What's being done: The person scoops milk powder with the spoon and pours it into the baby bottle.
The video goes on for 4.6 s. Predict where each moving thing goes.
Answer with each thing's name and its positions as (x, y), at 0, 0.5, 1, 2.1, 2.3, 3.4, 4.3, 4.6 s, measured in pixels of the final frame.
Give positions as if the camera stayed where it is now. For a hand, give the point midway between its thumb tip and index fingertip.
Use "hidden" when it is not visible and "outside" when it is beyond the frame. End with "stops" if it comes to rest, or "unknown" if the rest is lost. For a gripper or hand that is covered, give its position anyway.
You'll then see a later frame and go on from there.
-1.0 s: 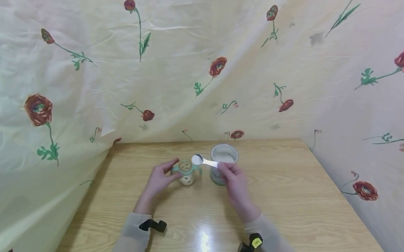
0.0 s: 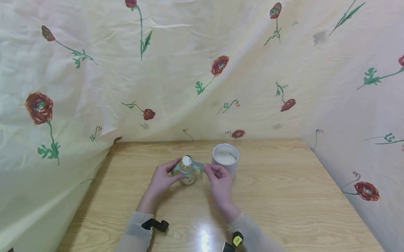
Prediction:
right hand: (213, 167) (212, 167) (211, 168) (209, 171) (209, 171) (207, 173) stops

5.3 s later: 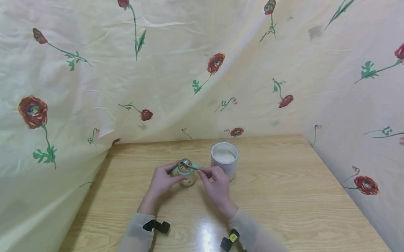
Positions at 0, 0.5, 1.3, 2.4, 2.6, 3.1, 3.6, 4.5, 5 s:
small metal measuring spoon: (191, 166) (190, 166) (193, 162) (224, 147) (226, 148) (229, 151) (231, 153) (221, 154) (221, 154)
left hand: (192, 169) (192, 169) (191, 168) (191, 154) (200, 154) (219, 156) (225, 157) stops
right hand: (205, 171) (205, 172) (211, 168) (243, 149) (246, 150) (244, 153) (240, 155) (230, 156) (231, 156)

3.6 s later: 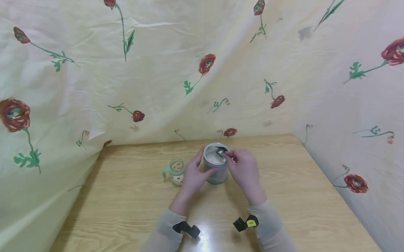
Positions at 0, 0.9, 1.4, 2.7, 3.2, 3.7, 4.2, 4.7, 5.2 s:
small metal measuring spoon: (223, 153) (214, 155) (213, 155) (215, 159) (220, 159) (222, 157) stops
right hand: (233, 155) (223, 157) (224, 156) (225, 157) (236, 155) (241, 155) stops

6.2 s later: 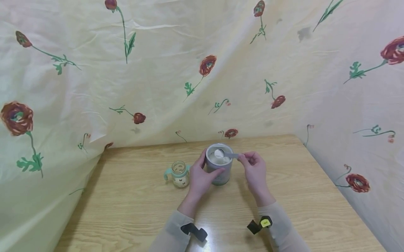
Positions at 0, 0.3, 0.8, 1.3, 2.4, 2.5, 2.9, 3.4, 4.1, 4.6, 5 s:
small metal measuring spoon: (225, 155) (226, 154) (225, 155) (224, 153) (208, 153) (206, 154) (190, 164) (188, 164) (187, 164) (185, 166) (184, 168)
left hand: (222, 158) (222, 158) (222, 158) (218, 157) (177, 160) (177, 161) (180, 167) (182, 169) stops
right hand: (247, 155) (248, 155) (246, 155) (247, 153) (231, 157) (227, 158) (211, 167) (208, 166) (205, 167) (201, 171) (199, 172)

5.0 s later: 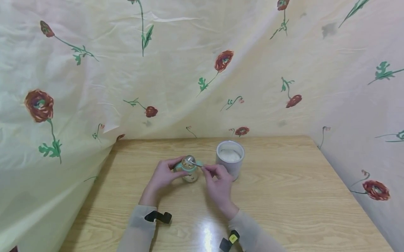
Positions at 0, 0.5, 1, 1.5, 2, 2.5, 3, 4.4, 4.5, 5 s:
small metal measuring spoon: (194, 163) (194, 164) (194, 163) (194, 163) (194, 164) (195, 163) (195, 163) (219, 147) (221, 147) (232, 146)
left hand: (194, 165) (194, 165) (194, 165) (194, 165) (194, 166) (194, 166) (194, 166) (191, 157) (192, 156) (200, 155)
right hand: (210, 169) (208, 170) (208, 170) (209, 169) (209, 169) (210, 168) (210, 168) (238, 153) (240, 152) (250, 148)

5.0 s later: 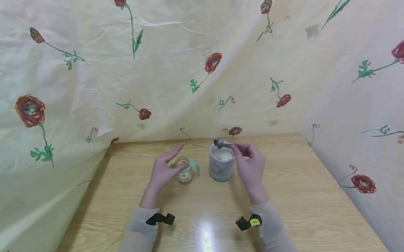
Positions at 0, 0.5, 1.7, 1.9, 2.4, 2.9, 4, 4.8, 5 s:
small metal measuring spoon: (223, 145) (227, 147) (226, 152) (224, 154) (222, 158) (221, 158) (222, 158) (226, 156) (227, 155)
left hand: (193, 155) (211, 155) (224, 154) stops
right hand: (241, 147) (242, 149) (235, 155) (234, 157) (230, 158) (227, 158) (234, 156) (242, 158) (245, 158)

